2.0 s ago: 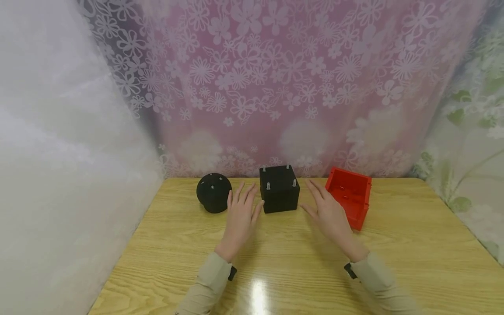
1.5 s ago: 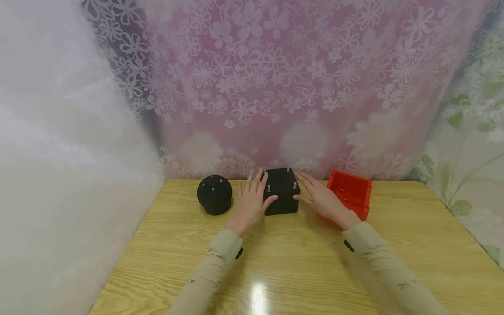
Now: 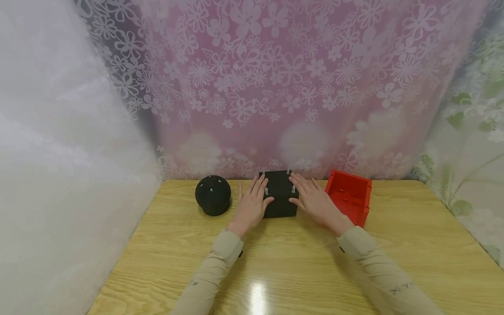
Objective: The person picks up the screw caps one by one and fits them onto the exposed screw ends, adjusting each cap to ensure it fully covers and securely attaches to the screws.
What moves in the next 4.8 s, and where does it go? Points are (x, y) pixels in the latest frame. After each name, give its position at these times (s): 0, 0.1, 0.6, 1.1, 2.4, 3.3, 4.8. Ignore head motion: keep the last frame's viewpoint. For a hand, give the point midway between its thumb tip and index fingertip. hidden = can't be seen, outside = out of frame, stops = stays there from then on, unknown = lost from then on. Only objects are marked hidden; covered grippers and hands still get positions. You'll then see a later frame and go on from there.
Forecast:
black box with four screws: (279, 193) (278, 194) (279, 196) (278, 200) (279, 207) hidden (281, 215)

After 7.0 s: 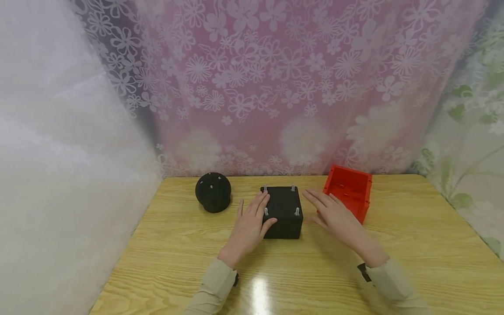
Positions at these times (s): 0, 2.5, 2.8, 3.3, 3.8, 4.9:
small red screw cap: hidden hidden (335, 188) (337, 180) (334, 171) (289, 163)
right hand: (311, 205) (348, 190) (341, 188) (342, 178) (337, 170) (294, 160)

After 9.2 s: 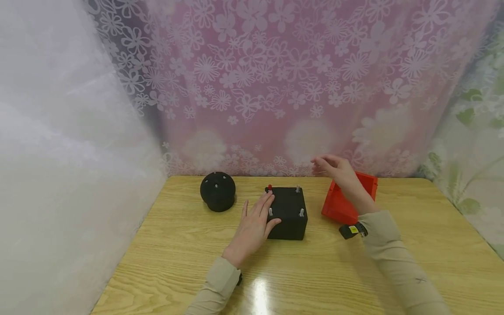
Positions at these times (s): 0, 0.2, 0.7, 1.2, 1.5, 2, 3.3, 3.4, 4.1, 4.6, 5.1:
small red screw cap: hidden hidden hidden hidden hidden hidden (345, 173) (345, 172) (336, 171) (319, 170) (314, 174)
right hand: (317, 161) (328, 160) (347, 168) (357, 188) (361, 191) (358, 191) (349, 174) (349, 173) (339, 169) (325, 167) (319, 171)

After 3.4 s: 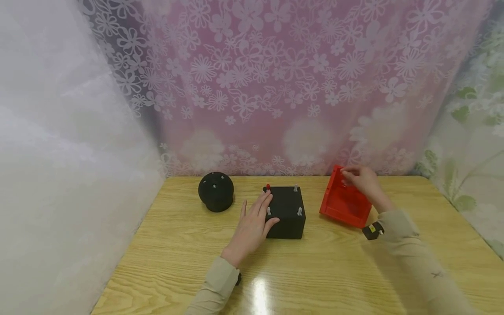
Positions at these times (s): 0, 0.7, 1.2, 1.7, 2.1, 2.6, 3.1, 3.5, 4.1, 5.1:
small red screw cap: (342, 171) (333, 170) (316, 169) (311, 173) (309, 175) (301, 180) (297, 183) stops
right hand: (346, 171) (336, 168) (322, 166) (316, 170) (314, 171) (306, 177) (303, 180) (301, 180) (300, 184) (322, 167)

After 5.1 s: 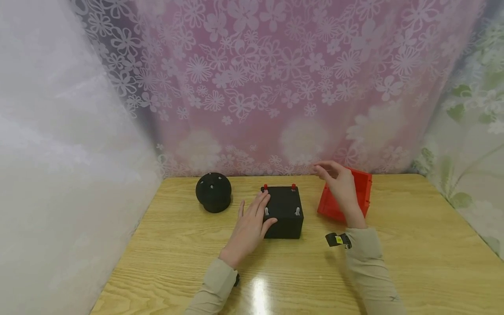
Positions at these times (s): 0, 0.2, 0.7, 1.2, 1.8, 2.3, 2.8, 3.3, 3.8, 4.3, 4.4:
right hand: (319, 166) (326, 163) (343, 163) (342, 174) (342, 183) (341, 185) (342, 185) (337, 189) (339, 190) (341, 187) (341, 184)

